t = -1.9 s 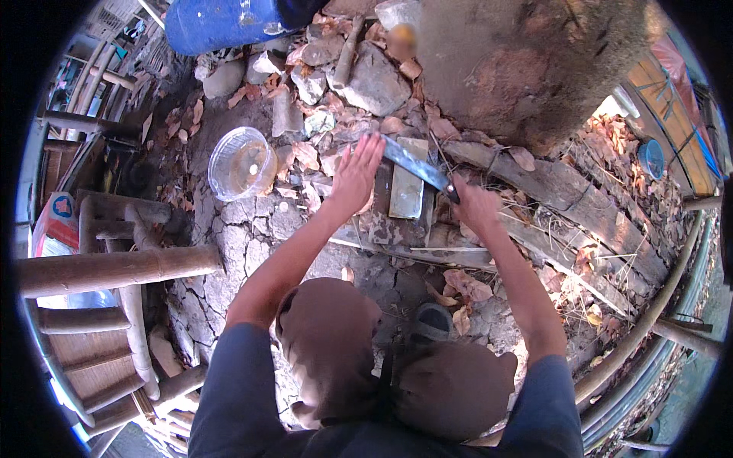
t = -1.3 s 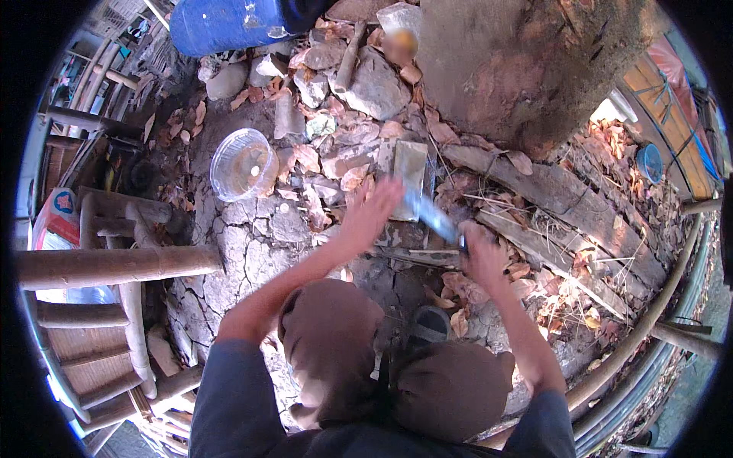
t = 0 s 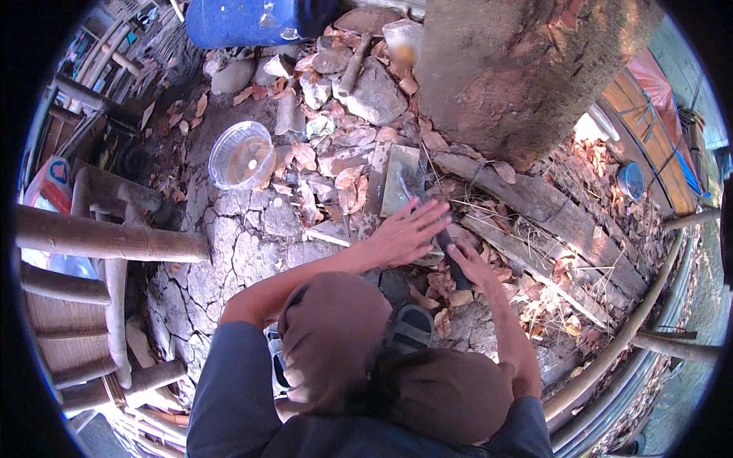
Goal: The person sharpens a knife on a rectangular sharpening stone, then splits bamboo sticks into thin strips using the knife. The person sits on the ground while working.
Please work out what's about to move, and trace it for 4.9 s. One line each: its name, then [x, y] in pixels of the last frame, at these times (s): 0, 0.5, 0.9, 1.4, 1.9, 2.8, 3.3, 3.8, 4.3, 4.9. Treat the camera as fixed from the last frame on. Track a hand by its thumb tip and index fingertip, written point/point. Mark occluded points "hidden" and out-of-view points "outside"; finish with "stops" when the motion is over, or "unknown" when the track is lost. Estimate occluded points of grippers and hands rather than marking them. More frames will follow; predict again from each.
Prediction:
black-handled knife: [436, 228] [433, 206] [429, 196] [426, 221] [409, 195] [408, 165] [405, 200] [417, 196] [429, 207] [431, 231]
left hand: [429, 248]/[449, 217] [426, 210]/[424, 172] [417, 212]/[416, 174] [414, 226]/[412, 187] [397, 199]/[392, 159] [394, 169]/[381, 129] [392, 203]/[383, 160] [407, 203]/[400, 162] [414, 214]/[411, 171] [416, 228]/[417, 186]
right hand: [449, 247]/[445, 246] [442, 241]/[445, 240] [440, 231]/[445, 228] [436, 240]/[439, 234] [422, 213]/[430, 215] [416, 182]/[424, 188] [420, 219]/[429, 217] [429, 224]/[437, 217] [439, 230]/[444, 233] [443, 256]/[449, 257]

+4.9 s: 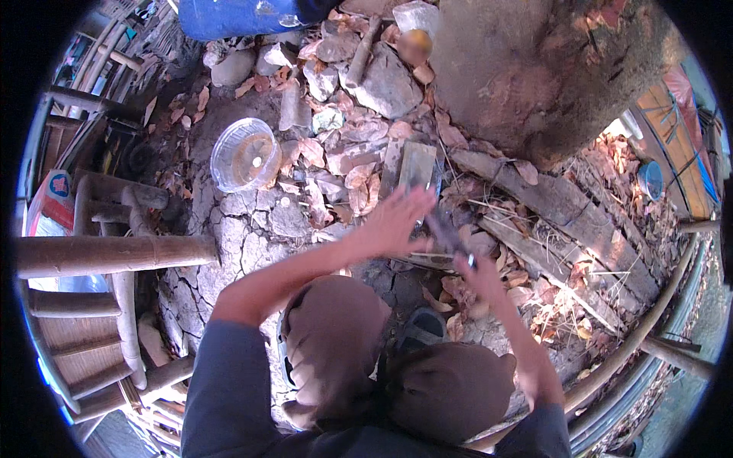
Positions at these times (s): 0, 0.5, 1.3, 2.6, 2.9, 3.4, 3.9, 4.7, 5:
black-handled knife: [446, 232] [444, 227] [422, 171] [441, 189] [445, 208] [448, 239] [452, 193] [422, 194] [418, 209]
left hand: [430, 229]/[431, 185] [428, 234]/[429, 187] [402, 191]/[393, 144] [424, 204]/[420, 157] [428, 221]/[426, 175] [430, 249]/[433, 205] [436, 211]/[436, 166] [407, 198]/[400, 150] [399, 204]/[395, 158]
right hand: [457, 259]/[463, 258] [454, 249]/[459, 246] [432, 194]/[440, 197] [450, 215]/[456, 213] [455, 235]/[458, 228] [460, 253]/[467, 244] [460, 222]/[468, 212] [434, 211]/[439, 211] [432, 214]/[439, 212]

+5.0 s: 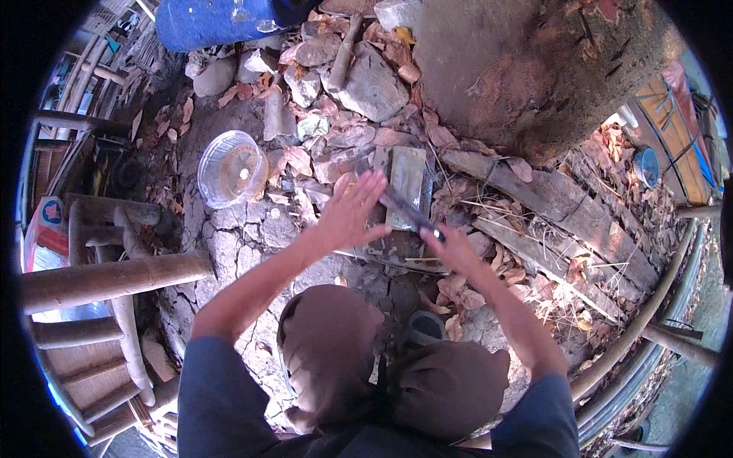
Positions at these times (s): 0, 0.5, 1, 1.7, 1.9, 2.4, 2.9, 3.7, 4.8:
black-handled knife: [409, 212] [411, 158] [433, 242] [444, 217] [443, 246] [442, 197] [428, 229] [428, 229] [430, 245]
left hand: [389, 209]/[382, 161] [404, 187]/[390, 138] [417, 243]/[415, 193] [431, 233]/[428, 183] [430, 250]/[427, 201] [473, 285]/[460, 227] [240, 148]/[237, 147] [398, 226]/[398, 194] [369, 222]/[393, 194]
right hand: [424, 216]/[431, 212] [428, 195]/[439, 195] [448, 247]/[452, 239] [455, 246]/[462, 245] [452, 255]/[460, 250] [468, 243]/[483, 226] [460, 264]/[474, 247] [450, 267]/[462, 245] [460, 268]/[467, 248]

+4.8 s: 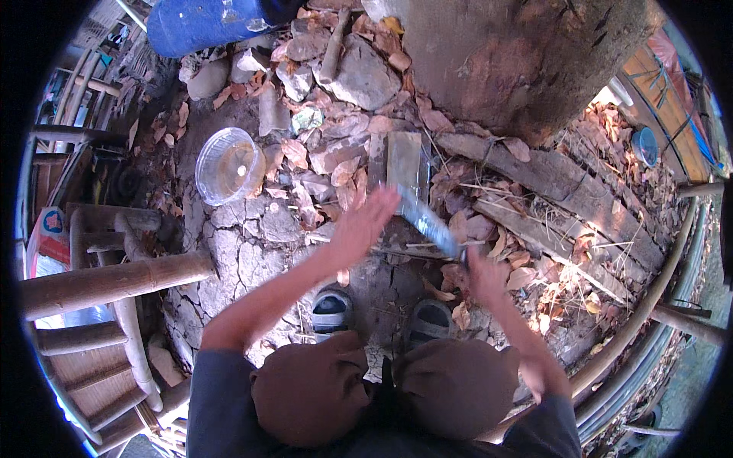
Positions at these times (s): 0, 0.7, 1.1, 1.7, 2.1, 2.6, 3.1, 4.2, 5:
black-handled knife: [435, 231] [422, 176] [403, 153] [397, 155] [410, 173] [436, 205] [440, 230] [406, 173] [397, 181]
left hand: [373, 209]/[396, 181] [359, 185]/[376, 153] [338, 176]/[353, 141] [338, 186]/[350, 149] [344, 193]/[362, 155] [369, 204]/[394, 171] [378, 217]/[405, 189] [340, 184]/[360, 148] [336, 198]/[356, 164]
right hand: [466, 254]/[472, 233] [453, 218]/[459, 196] [444, 204]/[443, 179] [445, 195]/[439, 164] [456, 216]/[452, 195] [462, 237]/[470, 213] [467, 268]/[473, 246] [447, 207]/[443, 180] [447, 215]/[442, 191]

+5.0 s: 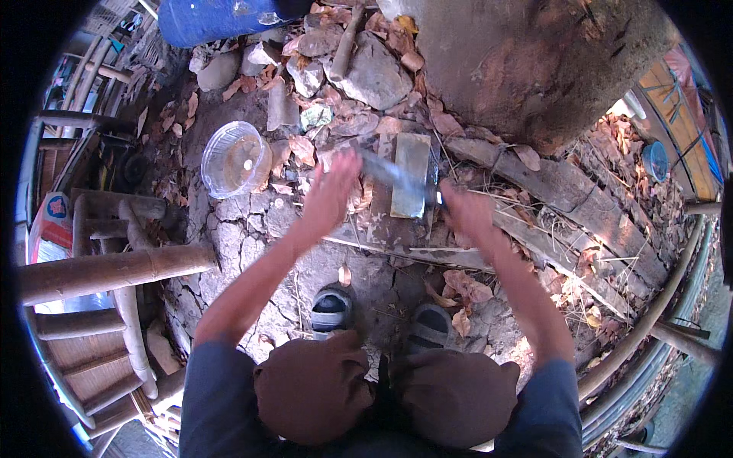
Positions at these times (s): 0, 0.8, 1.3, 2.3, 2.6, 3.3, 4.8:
black-handled knife: [404, 182] [441, 206] [441, 233] [447, 219] [453, 203] [450, 179] [413, 204]
left hand: [341, 196]/[363, 163] [372, 200]/[401, 171] [378, 219]/[411, 194] [435, 205]/[432, 165] [443, 209]/[441, 163] [435, 194]/[430, 145] [392, 198]/[379, 150]
right hand: [453, 219]/[449, 195] [465, 247]/[474, 210] [465, 267]/[474, 240] [463, 247]/[458, 247] [465, 243]/[470, 240] [462, 222]/[466, 223] [432, 214]/[441, 205]

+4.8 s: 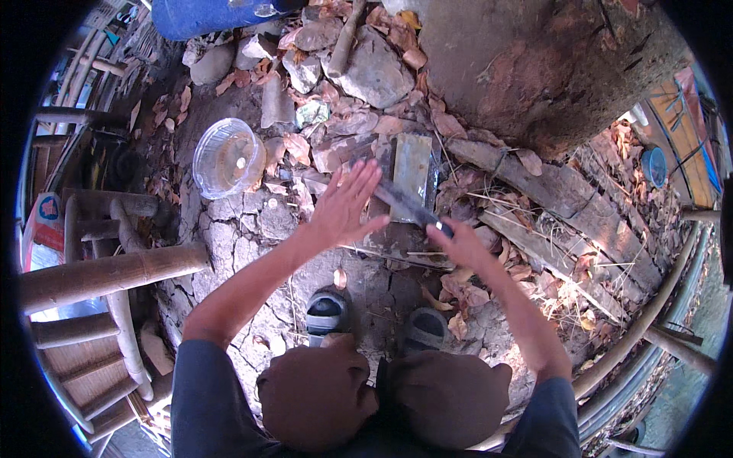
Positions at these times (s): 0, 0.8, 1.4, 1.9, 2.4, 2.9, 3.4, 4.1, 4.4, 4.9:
black-handled knife: [408, 206] [428, 160] [449, 186] [447, 244] [445, 187] [418, 190] [412, 166] [428, 166] [415, 189] [415, 156]
left hand: [387, 201]/[373, 150] [410, 182]/[397, 131] [432, 210]/[427, 158] [429, 244]/[430, 193] [429, 214]/[428, 162] [399, 194]/[392, 143] [393, 189]/[384, 136] [395, 159]/[380, 108] [373, 199]/[368, 151] [356, 172]/[367, 131]
right hand: [427, 217]/[437, 206] [444, 199]/[451, 195] [462, 232]/[467, 226] [463, 258]/[469, 259] [463, 229]/[467, 225] [438, 207]/[446, 205] [432, 198]/[440, 188] [448, 196]/[462, 183] [453, 219]/[457, 196] [450, 203]/[453, 184]

